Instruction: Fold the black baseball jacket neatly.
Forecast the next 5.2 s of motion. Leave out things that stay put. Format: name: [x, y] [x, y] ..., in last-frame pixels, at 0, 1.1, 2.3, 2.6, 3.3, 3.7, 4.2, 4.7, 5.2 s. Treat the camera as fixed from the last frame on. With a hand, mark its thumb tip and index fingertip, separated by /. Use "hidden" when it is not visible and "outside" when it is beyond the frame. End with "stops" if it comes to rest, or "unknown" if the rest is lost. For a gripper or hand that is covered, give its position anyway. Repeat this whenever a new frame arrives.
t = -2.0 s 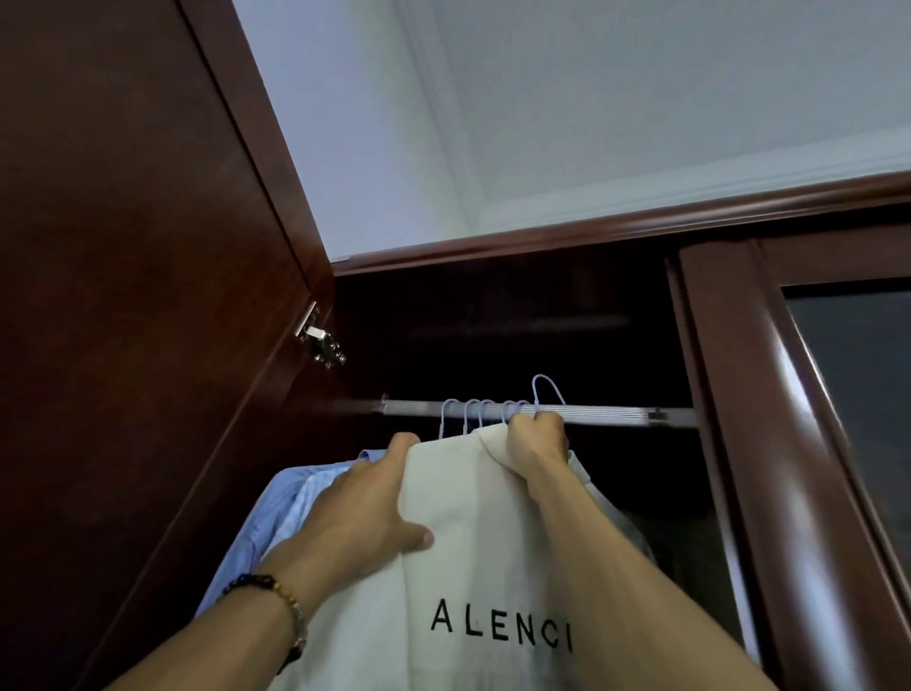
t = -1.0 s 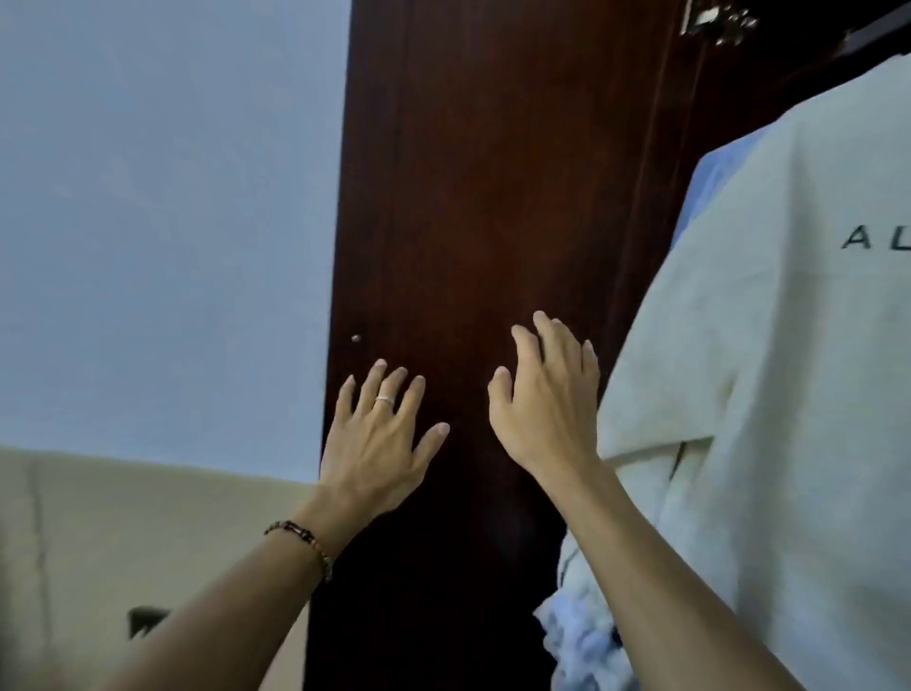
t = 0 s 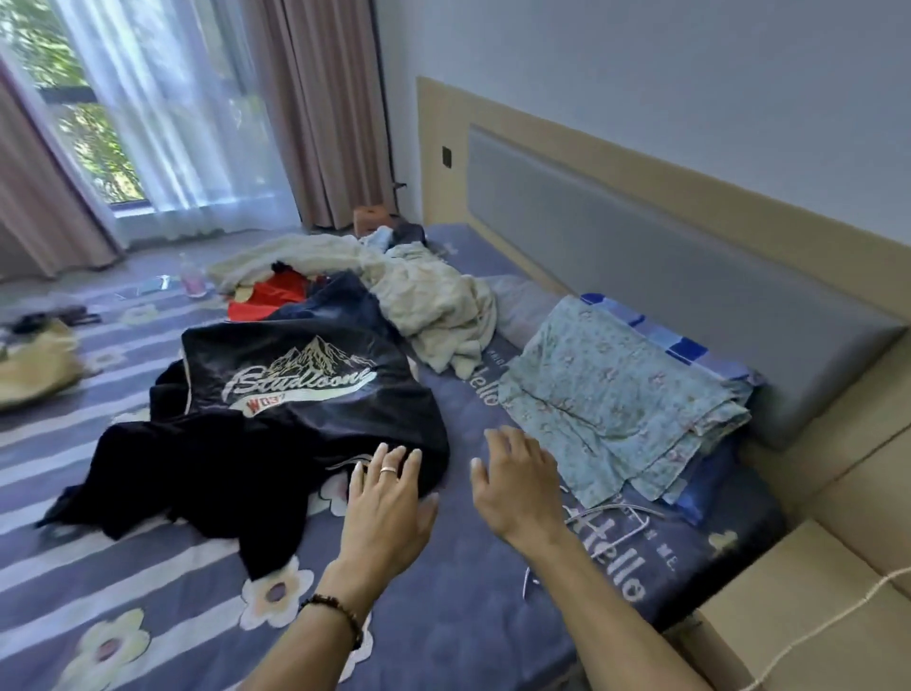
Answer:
black baseball jacket with cream sleeves: [313, 399] [318, 402] [364, 466] [365, 502] [330, 490] [352, 509] [348, 521] [353, 477] [322, 541]
left hand: [437, 493]/[416, 447] [333, 456]/[309, 426] [316, 382]/[322, 390] [366, 438]/[361, 440] [287, 412]/[281, 419] [334, 459]/[319, 459] [296, 478]/[312, 449] [310, 368]/[297, 373] [343, 360]/[307, 334]
right hand: [475, 457]/[489, 435] [352, 409]/[348, 418] [408, 381]/[403, 379] [383, 407]/[393, 408] [333, 413]/[341, 424] [365, 460]/[375, 475] [344, 460]/[335, 457] [390, 357]/[384, 349] [412, 405]/[394, 419]

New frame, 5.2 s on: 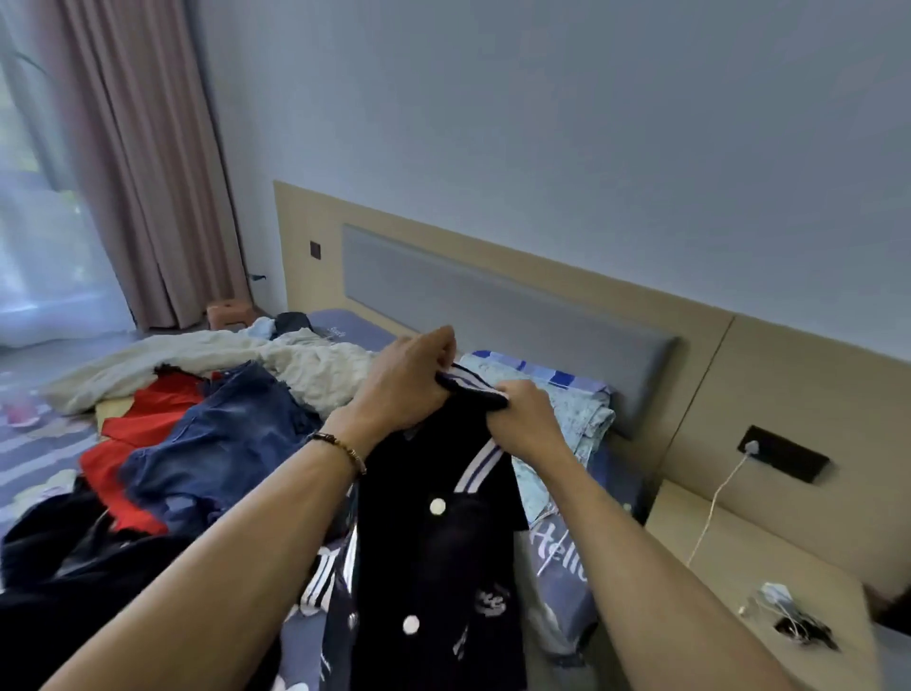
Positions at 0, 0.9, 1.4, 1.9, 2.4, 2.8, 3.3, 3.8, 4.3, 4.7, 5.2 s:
black baseball jacket with cream sleeves: [427, 549] [529, 613] outside outside outside outside outside outside outside outside outside
left hand: [451, 386]/[440, 368] [302, 433]/[298, 418] outside outside [118, 662]/[76, 615] outside outside outside outside [253, 690]/[246, 654] [284, 690]/[260, 644]
right hand: [493, 410]/[491, 418] [586, 367]/[552, 365] [661, 577]/[658, 574] [326, 687]/[392, 629] [212, 583]/[239, 549] outside outside outside outside [335, 616]/[349, 603] [367, 541]/[375, 548]

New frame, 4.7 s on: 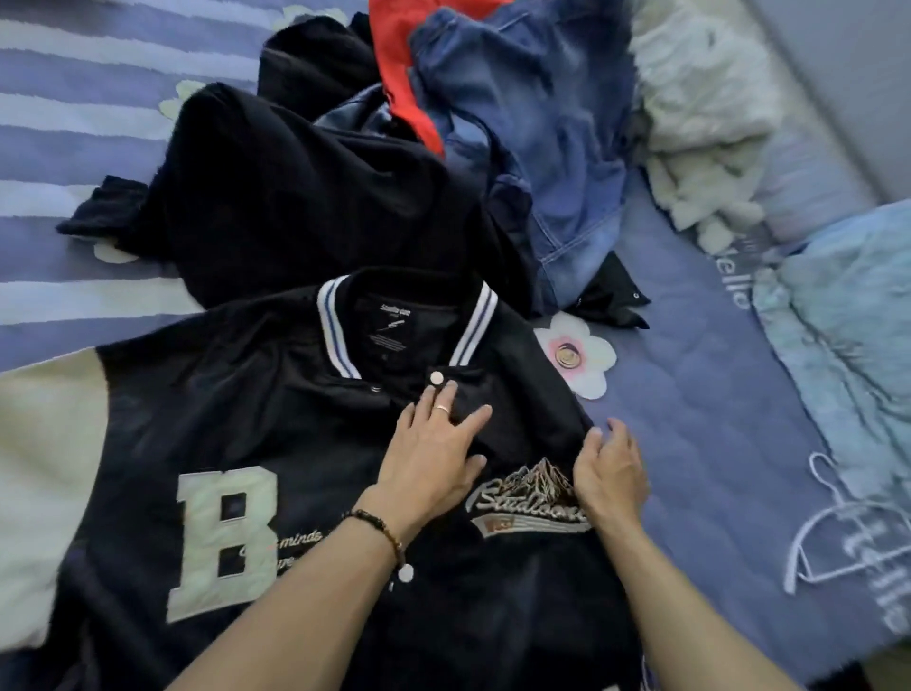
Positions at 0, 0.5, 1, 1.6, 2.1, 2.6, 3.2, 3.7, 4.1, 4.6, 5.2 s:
black baseball jacket with cream sleeves: [399, 527] [428, 518] [460, 483] [454, 497] [439, 483] [439, 474] [418, 473] [404, 497] [406, 522] [404, 582] [416, 634]
left hand: [485, 450]/[487, 397] [498, 462]/[491, 388] [593, 399]/[597, 344] [507, 342]/[481, 322] [478, 321]/[463, 309] [373, 308]/[387, 312] [412, 367]/[422, 313] [406, 354]/[414, 340] [451, 577]/[401, 558] outside outside
right hand: [598, 433]/[612, 426] [685, 372]/[690, 389] [693, 456]/[720, 473] [556, 354]/[562, 343] [570, 330]/[571, 324] [491, 334]/[501, 296] [453, 336]/[473, 313] [430, 368]/[435, 362] [602, 574]/[650, 564] outside/[633, 682] outside

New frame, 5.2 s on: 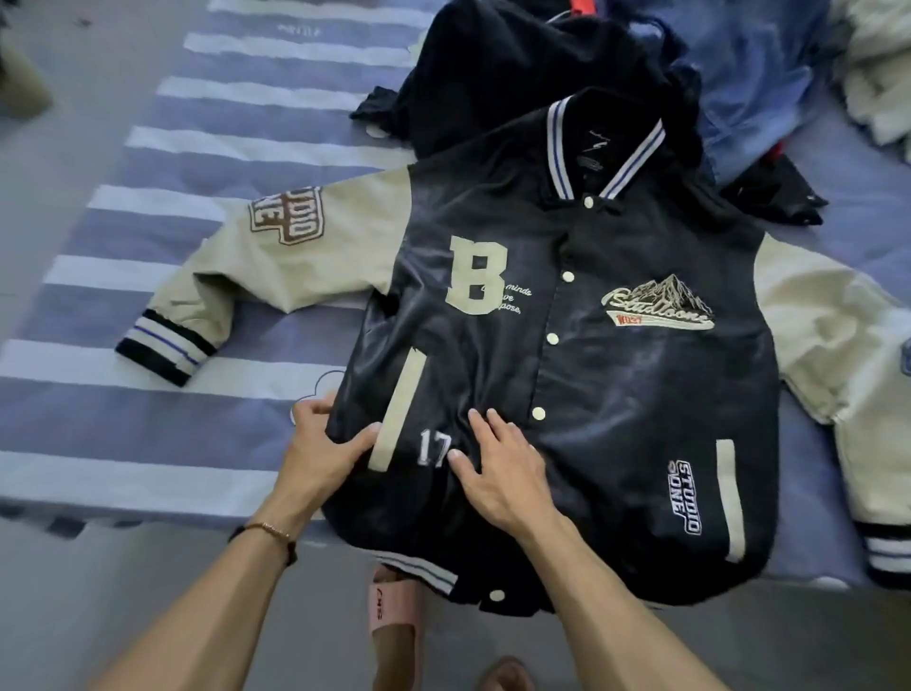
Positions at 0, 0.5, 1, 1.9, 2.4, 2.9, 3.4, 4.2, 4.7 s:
black baseball jacket with cream sleeves: [562, 363] [545, 366] [549, 377] [543, 366] [513, 295] [516, 289] [538, 356] [526, 347] [526, 335]
left hand: [382, 425]/[341, 415] [377, 498]/[373, 459] [352, 563]/[363, 483] [311, 344]/[294, 389] [243, 208]/[242, 198] [241, 187]/[249, 221] [403, 371]/[440, 318] [375, 270]/[370, 262] [399, 260]/[410, 211]
right hand: [452, 449]/[472, 407] [433, 442]/[468, 399] [469, 488]/[497, 433] [411, 372]/[429, 333] [364, 274]/[402, 252] [368, 261]/[396, 243] [510, 234]/[561, 245] [540, 330]/[519, 360] [471, 274]/[499, 248]

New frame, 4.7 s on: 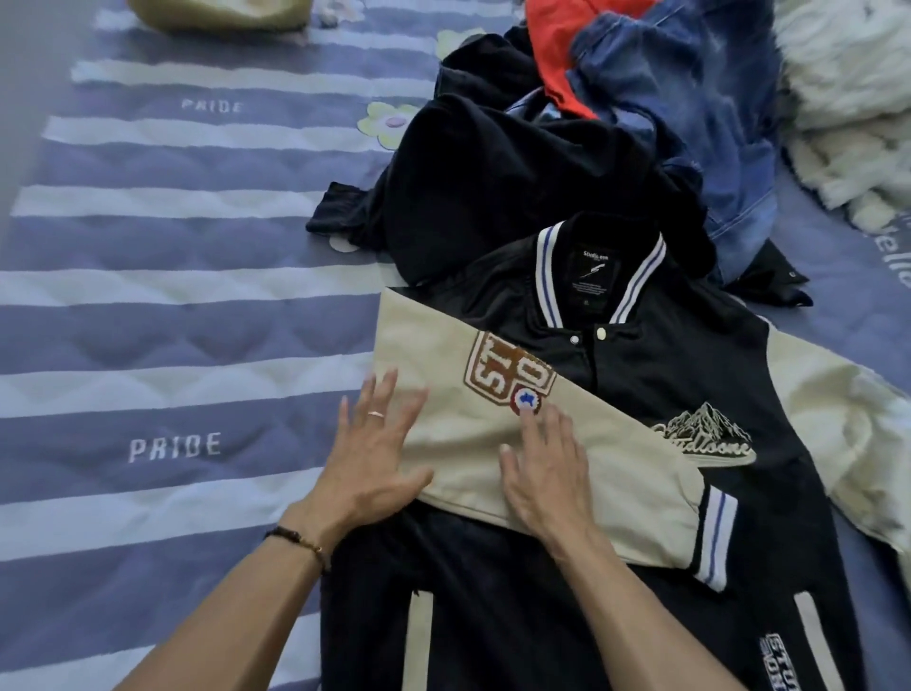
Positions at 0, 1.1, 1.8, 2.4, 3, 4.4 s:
black baseball jacket with cream sleeves: [584, 506] [611, 477] [631, 527] [581, 508] [596, 472] [556, 569]
left hand: [431, 462]/[422, 377] [836, 521]/[808, 440] [592, 483]/[588, 489] [618, 499]/[597, 447] [637, 436]/[607, 398] outside
right hand: [507, 441]/[529, 398] [889, 514]/outside [704, 450]/[679, 428] [682, 470]/[663, 441] [667, 416]/[644, 378] [440, 471]/[372, 416]

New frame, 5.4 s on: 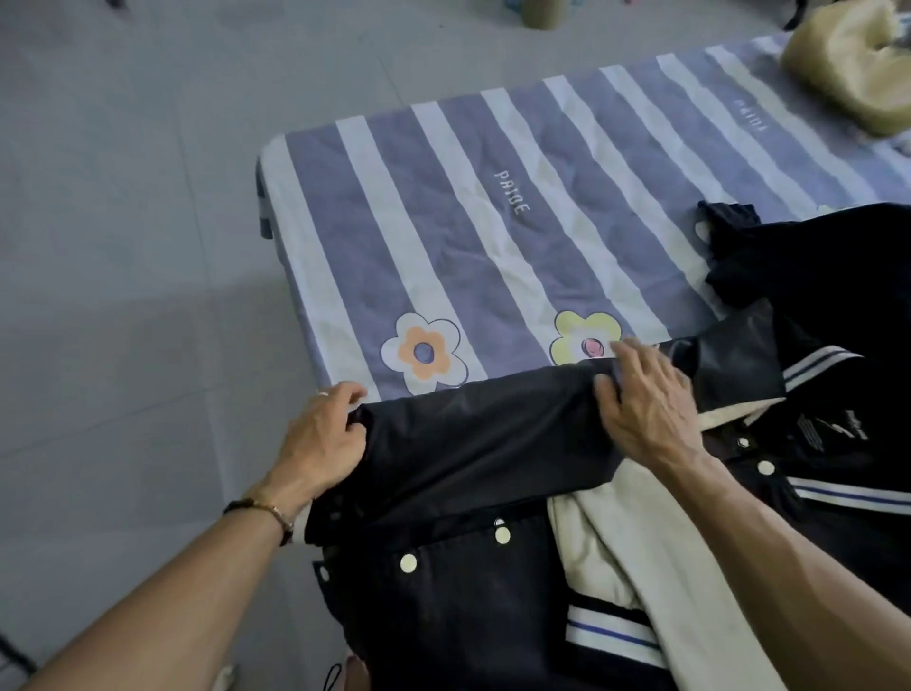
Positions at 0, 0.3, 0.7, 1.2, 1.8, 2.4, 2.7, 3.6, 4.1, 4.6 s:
black baseball jacket with cream sleeves: [569, 520] [562, 509] [560, 510] [567, 517] [565, 514] [579, 525] [581, 537] [600, 544] [584, 499] [574, 489]
left hand: [350, 425]/[365, 398] [371, 463]/[329, 487] [351, 489]/[352, 458] [490, 424]/[481, 373] [517, 441]/[479, 390] outside outside [354, 621]/[377, 584] [599, 560]/[606, 505] [593, 545]/[583, 488]
right hand: [600, 374]/[610, 349] [519, 411]/[551, 353] [514, 406]/[572, 349] [507, 436]/[508, 387] [657, 379]/[694, 358] outside outside [721, 515]/[704, 504] [646, 531]/[654, 487] [691, 546]/[708, 496]

